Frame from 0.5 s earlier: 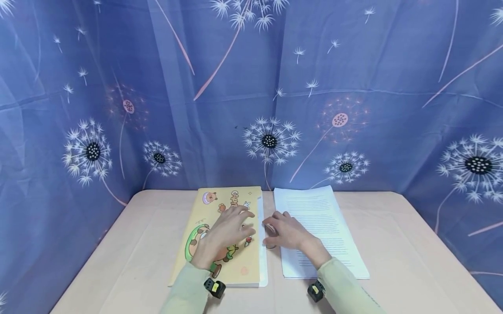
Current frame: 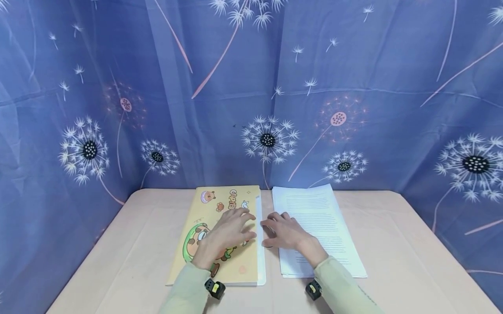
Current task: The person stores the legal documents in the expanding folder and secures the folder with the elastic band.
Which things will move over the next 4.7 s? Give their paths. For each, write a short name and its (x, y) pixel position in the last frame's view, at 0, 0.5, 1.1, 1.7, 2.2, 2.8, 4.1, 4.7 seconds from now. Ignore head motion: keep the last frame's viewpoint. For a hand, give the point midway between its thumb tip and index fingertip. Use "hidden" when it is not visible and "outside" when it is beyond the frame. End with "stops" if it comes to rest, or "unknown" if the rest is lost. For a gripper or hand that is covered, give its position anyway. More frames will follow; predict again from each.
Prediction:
left hand: (258, 226) (263, 234) (264, 239) (263, 235) (256, 227) (243, 217) (199, 192) (196, 196)

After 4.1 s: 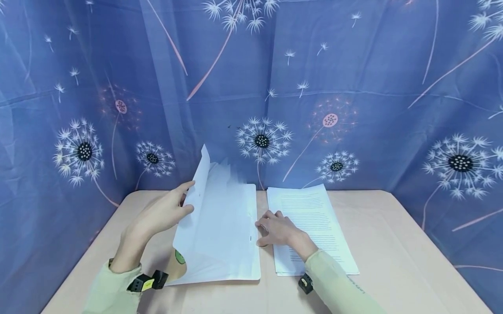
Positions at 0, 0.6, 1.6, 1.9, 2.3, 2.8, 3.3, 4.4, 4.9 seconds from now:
right hand: (259, 234) (257, 235) (282, 217) (292, 213) (310, 211) (330, 210) (334, 210) (333, 214) (339, 206)

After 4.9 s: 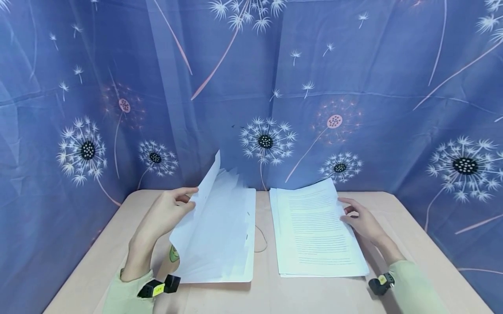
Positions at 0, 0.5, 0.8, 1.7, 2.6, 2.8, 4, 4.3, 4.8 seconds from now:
yellow cartoon expanding folder: (214, 231) (214, 231) (214, 231) (215, 232) (214, 232) (214, 232) (205, 240) (200, 240) (193, 239)
sheaf of printed white documents: (314, 228) (315, 233) (320, 228) (317, 209) (295, 185) (287, 183) (261, 186) (257, 195) (248, 203)
right hand: (342, 208) (344, 216) (347, 210) (347, 191) (329, 169) (322, 166) (298, 168) (292, 174) (282, 179)

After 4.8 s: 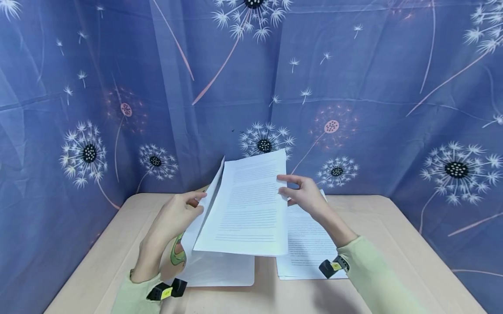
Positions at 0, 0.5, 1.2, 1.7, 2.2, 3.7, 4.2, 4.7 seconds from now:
sheaf of printed white documents: (248, 205) (243, 210) (235, 212) (232, 213) (232, 208) (223, 213) stops
right hand: (281, 182) (271, 187) (259, 189) (255, 189) (255, 182) (242, 191) (241, 194) (235, 197)

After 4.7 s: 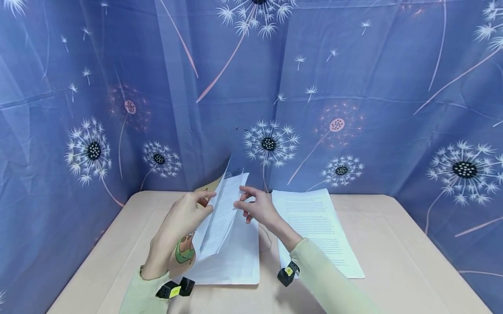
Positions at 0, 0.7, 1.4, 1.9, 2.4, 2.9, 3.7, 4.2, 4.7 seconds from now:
right hand: (239, 195) (243, 195) (241, 195) (242, 194) (242, 196) (242, 197) (243, 203) (242, 209) (243, 211)

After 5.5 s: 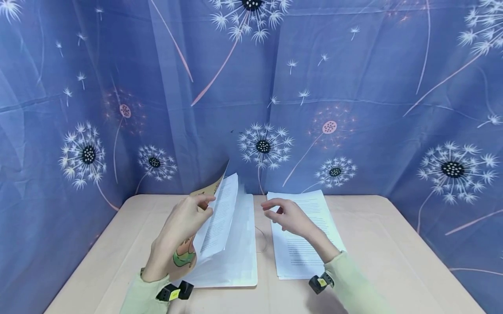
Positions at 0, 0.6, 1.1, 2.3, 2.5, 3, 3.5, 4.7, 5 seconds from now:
sheaf of printed white documents: (306, 234) (306, 234) (306, 234) (306, 234) (307, 233) (308, 233) (313, 232) (314, 218) (310, 214)
right hand: (266, 210) (289, 216) (308, 217) (331, 221) (331, 222) (333, 223) (342, 217) (344, 204) (341, 200)

